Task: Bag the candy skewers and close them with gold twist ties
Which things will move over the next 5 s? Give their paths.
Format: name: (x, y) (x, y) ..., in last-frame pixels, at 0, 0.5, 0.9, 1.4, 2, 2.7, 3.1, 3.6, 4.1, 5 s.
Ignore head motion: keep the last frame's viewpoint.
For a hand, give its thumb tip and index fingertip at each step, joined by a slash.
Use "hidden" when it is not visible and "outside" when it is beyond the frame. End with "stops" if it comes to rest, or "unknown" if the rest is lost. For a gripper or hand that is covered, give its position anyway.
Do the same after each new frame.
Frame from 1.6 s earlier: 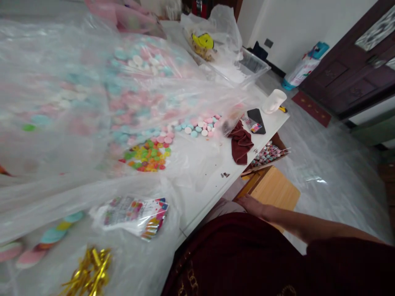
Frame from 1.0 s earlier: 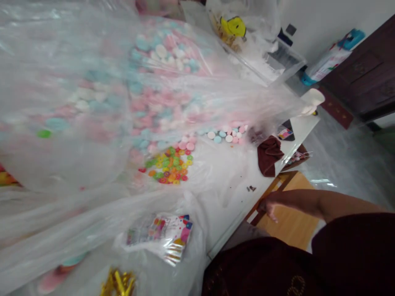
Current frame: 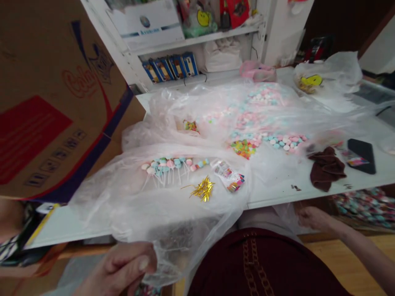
wooden stool: (352, 265) (344, 225) stops
marshmallow candy skewer: (199, 164) (199, 164) (199, 164) (199, 164) (199, 164) (223, 168) (225, 170) (222, 180) (226, 185) (224, 182)
left hand: (157, 252)/(150, 279) (213, 216)/(214, 219) (204, 200)/(203, 206) (187, 177)/(192, 179) (178, 182)/(182, 184) (207, 174)/(209, 177) unknown
right hand: (300, 223)/(309, 224) (233, 176)/(235, 171) (237, 171)/(238, 169) (215, 150)/(214, 144) (214, 183)/(210, 185) (224, 178)/(228, 184) (235, 176)/(239, 183) (236, 183)/(232, 189) (236, 190)/(232, 196) (232, 187)/(234, 195)

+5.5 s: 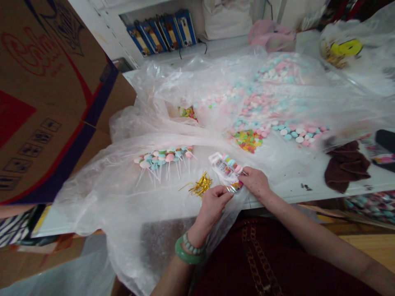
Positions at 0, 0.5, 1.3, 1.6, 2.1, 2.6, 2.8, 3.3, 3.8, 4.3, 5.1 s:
marshmallow candy skewer: (233, 165) (234, 162) (239, 158) (252, 145) (234, 155) (234, 156) (233, 155) (228, 157) (230, 170) (227, 173) (226, 179)
clear printed candy bag: (226, 174) (232, 182) (222, 173) (227, 164) (216, 167) (219, 174) (222, 175) (222, 175) (206, 168) (203, 169) (200, 167)
left hand: (232, 194)/(229, 201) (232, 173)/(236, 171) (229, 172)/(228, 172) (224, 170)/(209, 160) (228, 166)/(226, 168) (221, 165)/(219, 165) (218, 162)/(216, 165) (220, 167)/(222, 168) (200, 166)/(201, 167) (195, 165)/(196, 166) (206, 165)/(206, 167)
right hand: (240, 177)/(242, 179) (238, 183)/(234, 180) (236, 175)/(237, 174) (245, 164)/(249, 167) (230, 176)/(230, 174) (230, 174)/(231, 177) (228, 176)/(231, 175) (230, 171)/(231, 176) (241, 182)/(245, 192) (246, 182)/(242, 184) (239, 185)/(242, 193)

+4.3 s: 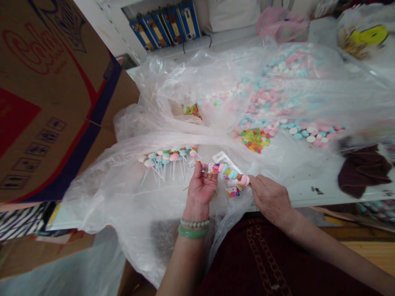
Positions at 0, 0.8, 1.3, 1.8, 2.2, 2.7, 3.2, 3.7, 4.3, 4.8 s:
marshmallow candy skewer: (232, 173) (231, 179) (231, 175) (228, 175) (226, 175) (222, 174) (222, 173) (220, 171) (221, 168) (223, 172)
clear printed candy bag: (208, 169) (205, 167) (210, 164) (207, 156) (202, 155) (202, 161) (206, 162) (207, 164) (210, 161) (212, 165)
left hand: (200, 165)/(201, 166) (211, 165)/(211, 168) (222, 167)/(222, 166) (223, 167)/(226, 169) (216, 162)/(224, 169) (218, 165)/(217, 159) (212, 159)/(221, 165) (215, 162)/(224, 166) (212, 160)/(214, 160) (218, 163)/(222, 163)
right hand: (252, 184)/(249, 185) (246, 187)/(249, 195) (243, 187)/(247, 198) (237, 190)/(238, 197) (238, 186)/(241, 188) (236, 185)/(238, 190) (235, 186)/(238, 191) (233, 184)/(236, 188) (236, 181)/(235, 187) (235, 189)/(238, 189)

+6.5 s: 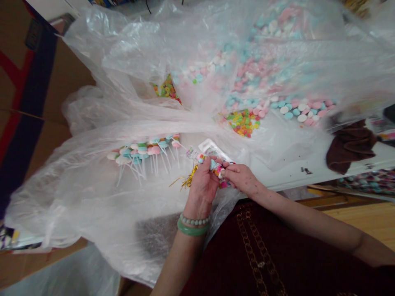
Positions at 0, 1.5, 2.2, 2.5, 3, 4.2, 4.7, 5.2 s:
marshmallow candy skewer: (213, 165) (201, 161) (193, 151) (189, 160) (182, 162) (180, 174) (142, 187) (162, 174)
clear printed candy bag: (202, 159) (194, 155) (191, 150) (189, 160) (182, 162) (180, 174) (142, 187) (162, 174)
left hand: (209, 155)/(214, 158) (199, 154)/(203, 154) (215, 161)/(213, 161) (225, 174)/(220, 172) (206, 165)/(216, 167) (182, 195)/(181, 198) (152, 200)/(157, 204) (168, 191)/(176, 195)
right hand: (221, 172)/(229, 183) (218, 177)/(219, 178) (220, 172)/(212, 171) (224, 171)/(215, 171) (216, 187)/(215, 181) (168, 180)/(173, 180) (179, 178)/(182, 179) (186, 185)/(191, 185)

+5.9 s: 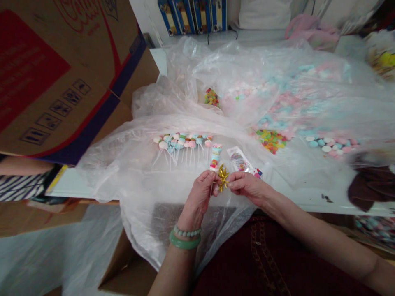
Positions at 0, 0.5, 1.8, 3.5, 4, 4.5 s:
marshmallow candy skewer: (215, 158) (231, 160) (228, 148) hidden hidden hidden
clear printed candy bag: (215, 158) (231, 160) (228, 148) hidden hidden hidden
dark brown cloth: (372, 187) (372, 187) hidden (356, 181) (350, 199) (370, 180)
left hand: (217, 172)/(217, 180) (229, 174)/(226, 183) (231, 169)/(235, 166) (299, 202)/(297, 182) (360, 218)/(346, 217) (283, 187)/(287, 177)
right hand: (229, 187)/(229, 185) (228, 176)/(219, 177) (227, 160)/(227, 170) (373, 179)/(376, 180) unknown

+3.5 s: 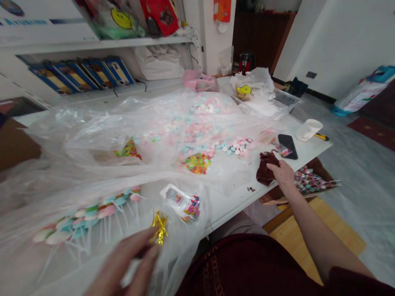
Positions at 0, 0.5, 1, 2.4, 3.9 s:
dark brown cloth: (267, 168) (265, 185) (264, 168) (261, 172) (261, 172)
clear printed candy bag: (180, 202) (180, 202) (180, 202) (134, 242) (126, 241)
left hand: (200, 231)/(198, 211) (267, 200)/(264, 204) (208, 213)/(210, 200) (127, 243)/(138, 240) (137, 232)/(144, 235)

